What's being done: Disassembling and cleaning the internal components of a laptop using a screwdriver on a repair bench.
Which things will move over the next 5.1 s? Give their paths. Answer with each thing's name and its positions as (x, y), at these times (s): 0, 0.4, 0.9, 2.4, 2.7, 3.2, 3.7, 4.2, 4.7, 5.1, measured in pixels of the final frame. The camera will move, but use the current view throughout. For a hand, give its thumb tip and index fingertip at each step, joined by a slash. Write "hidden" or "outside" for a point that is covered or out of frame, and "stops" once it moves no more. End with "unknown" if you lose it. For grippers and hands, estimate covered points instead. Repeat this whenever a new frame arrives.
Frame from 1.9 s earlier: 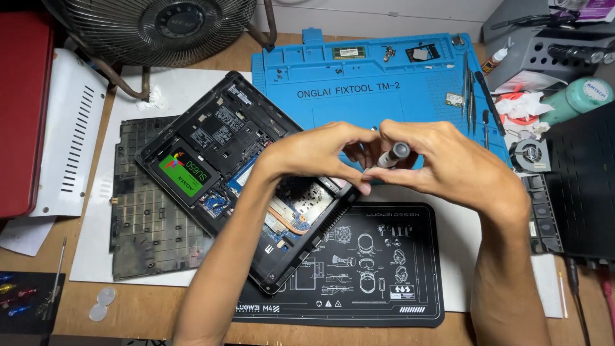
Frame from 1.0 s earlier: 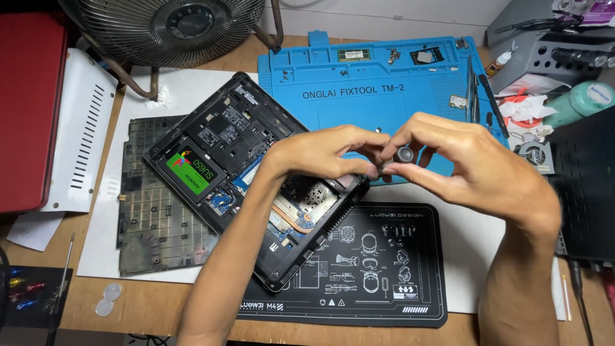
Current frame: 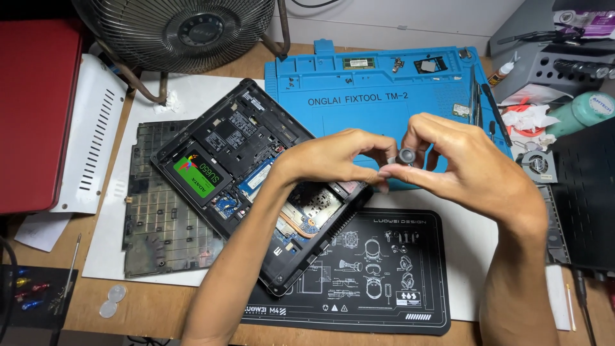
black screwdriver with white grip: (402, 160) (401, 160) (397, 161) (434, 131) (411, 140) (456, 121) (474, 120) (456, 116) (358, 150) (350, 153)
silver and black metal precision screwdriver: hidden hidden hidden (397, 159) (402, 162) (439, 123) (455, 126) (458, 131) (460, 138) (460, 138)
left hand: (388, 183)/(383, 178) (388, 194)/(387, 174) (386, 189)/(394, 181) (388, 164)/(393, 151) (391, 169)/(388, 155) (396, 172)/(394, 161) (393, 169)/(391, 159) (380, 153)/(377, 148) (236, 166)/(238, 150) (188, 237)/(189, 220)
right hand: (388, 172)/(417, 165) (393, 178)/(398, 163) (397, 172)/(386, 163) (419, 126)/(419, 134) (402, 157)/(409, 147) (443, 135)/(456, 135) (456, 135)/(468, 130) (431, 124)/(450, 131) (344, 163)/(342, 160) (330, 165)/(337, 166)

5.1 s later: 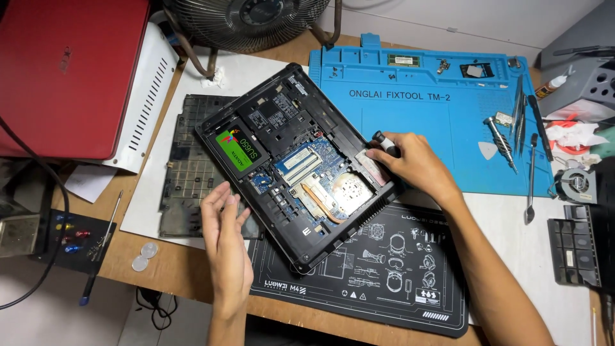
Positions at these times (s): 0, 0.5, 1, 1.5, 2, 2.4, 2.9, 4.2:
black laptop with exposed internals: (298, 166) (298, 166) (297, 168) (297, 167) (298, 155) (326, 133) (411, 132) (394, 160)
black screwdriver with white grip: (387, 144) (388, 145) (387, 144) (390, 144) (402, 143) (425, 145) (503, 168) (429, 237)
left hand: (229, 200)/(230, 186) (229, 188)/(216, 171) (234, 178)/(217, 169) (240, 166)/(219, 157) (240, 158)/(219, 143) (267, 118)/(251, 96) (357, 104)/(342, 84) (379, 84)/(380, 82)
right hand: (367, 153)/(372, 156) (371, 155)/(370, 152) (370, 155)/(370, 152) (370, 153)/(373, 155) (377, 150)/(378, 151) (402, 152)/(405, 157) (476, 161)/(475, 163) (415, 229)/(412, 221)

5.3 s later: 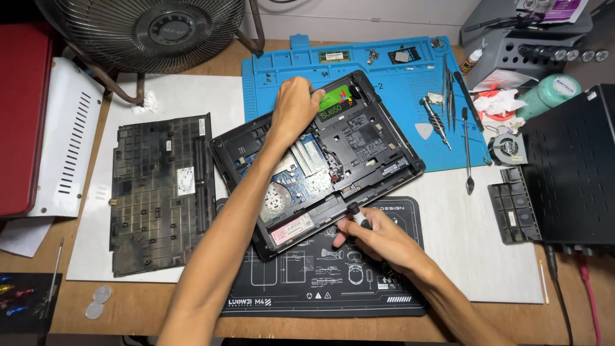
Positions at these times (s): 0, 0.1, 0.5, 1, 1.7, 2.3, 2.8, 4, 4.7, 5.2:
black screwdriver with white grip: (362, 220) (363, 218) (422, 162) (383, 98) (372, 125) stops
silver and black metal precision screwdriver: (435, 121) (435, 121) (435, 121) (431, 113) (425, 102) (381, 91) (369, 97) (373, 97) (375, 98) (379, 82)
left hand: (321, 97)/(315, 105) (322, 97)/(316, 105) (318, 95)/(311, 88) (308, 90)/(313, 88) (252, 77)/(256, 85) (256, 86)/(261, 87) (261, 75)/(266, 79) (264, 72)/(271, 76) (265, 76)/(264, 78) (292, 97)/(293, 91)
right hand: (337, 222)/(338, 236) (343, 225)/(344, 234) (420, 168)/(406, 164) (400, 116)/(409, 100) (424, 109)/(433, 110) (369, 96)/(379, 96) (363, 106)/(371, 101) (365, 105)/(371, 103) (365, 105)/(372, 102) (380, 90)/(374, 75)

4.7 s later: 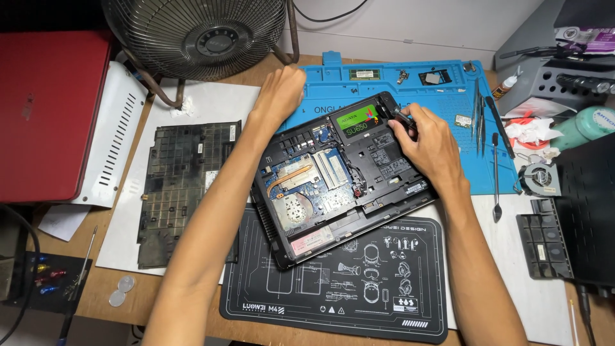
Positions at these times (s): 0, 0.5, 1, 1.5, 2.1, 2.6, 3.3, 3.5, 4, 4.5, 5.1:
black laptop with exposed internals: (339, 178) (339, 178) (339, 178) (339, 178) (339, 178) (339, 178) (338, 179) (337, 179) (340, 166) stops
silver and black metal precision screwdriver: (404, 119) (410, 103) (388, 106) (376, 115) (377, 116) (384, 113) (382, 114) (385, 113) (383, 114) (418, 101) (423, 194)
left hand: (295, 89)/(294, 91) (322, 112)/(323, 106) (330, 117)/(332, 114) (329, 117)/(332, 115) (326, 117)/(331, 114) (297, 109)/(297, 96) (277, 164)/(275, 134) (279, 164)/(275, 135) (290, 144)/(288, 115) (288, 139)/(291, 114) (382, 194)/(411, 171)
right hand: (392, 124)/(399, 122) (409, 111)/(404, 96) (377, 111)/(387, 97) (364, 121)/(373, 103) (366, 121)/(375, 105) (373, 114)/(382, 103) (373, 115)/(380, 103) (376, 114)/(382, 102) (372, 116)/(379, 104) (410, 105)/(418, 89) (412, 201)/(446, 185)

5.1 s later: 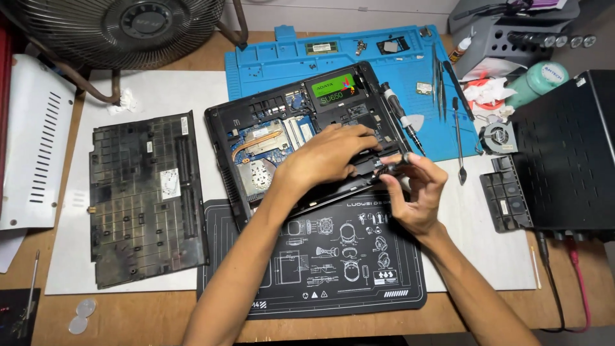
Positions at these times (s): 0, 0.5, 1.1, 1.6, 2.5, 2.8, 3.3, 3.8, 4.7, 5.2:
black screwdriver with white grip: (403, 118) (403, 118) (403, 118) (403, 118) (403, 118) (403, 118) (403, 118) (403, 118) (403, 118) (390, 100)
silver and black metal precision screwdriver: (392, 167) (386, 172) (386, 174) (376, 176) (375, 177) (378, 174) (381, 169) (402, 126) (416, 96) hidden
left hand: (352, 172)/(378, 145) (354, 176)/(378, 147) (355, 181)/(376, 150) (356, 181)/(376, 151) (359, 183)/(375, 152) stops
right hand: (382, 176)/(413, 155) (377, 179)/(397, 166) (373, 183)/(395, 171) (369, 185)/(385, 174) (364, 183)/(382, 170) (368, 182)/(384, 169) (369, 178)/(391, 157) (449, 115)/(440, 115) (415, 98)/(421, 98) (400, 117)/(402, 96)

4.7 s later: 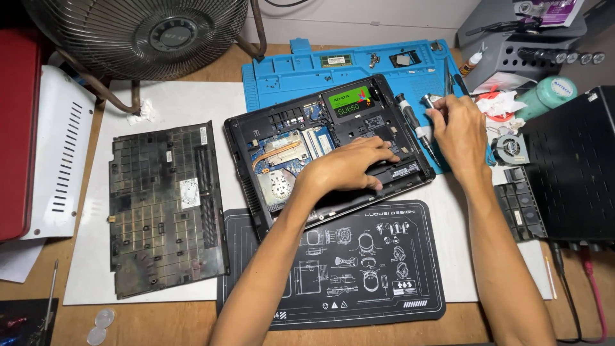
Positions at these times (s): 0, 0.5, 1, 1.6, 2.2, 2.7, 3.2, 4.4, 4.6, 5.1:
black screwdriver with white grip: (415, 128) (409, 113) (443, 79) (406, 109) (401, 110) (399, 109) (410, 107) (421, 241) (410, 232) (404, 227)
silver and black metal precision screwdriver: (431, 109) hidden hidden (441, 118) stops
left hand: (381, 190)/(394, 162) (380, 189)/(391, 163) (381, 187)/(393, 162) (344, 110)/(347, 95) (312, 71)/(323, 74) (312, 74)/(326, 72) (371, 103)/(371, 98) (319, 105)/(302, 98) (317, 93)/(298, 107) (317, 94)/(292, 101)
right hand: (430, 110)/(436, 110) (416, 128)/(418, 108) (422, 83)/(443, 84) (381, 106)/(378, 107) (378, 111)/(375, 112) (378, 110)/(376, 113) (378, 106)/(381, 99) (403, 228)/(389, 225) (394, 218)/(379, 217) (386, 213)/(374, 212)

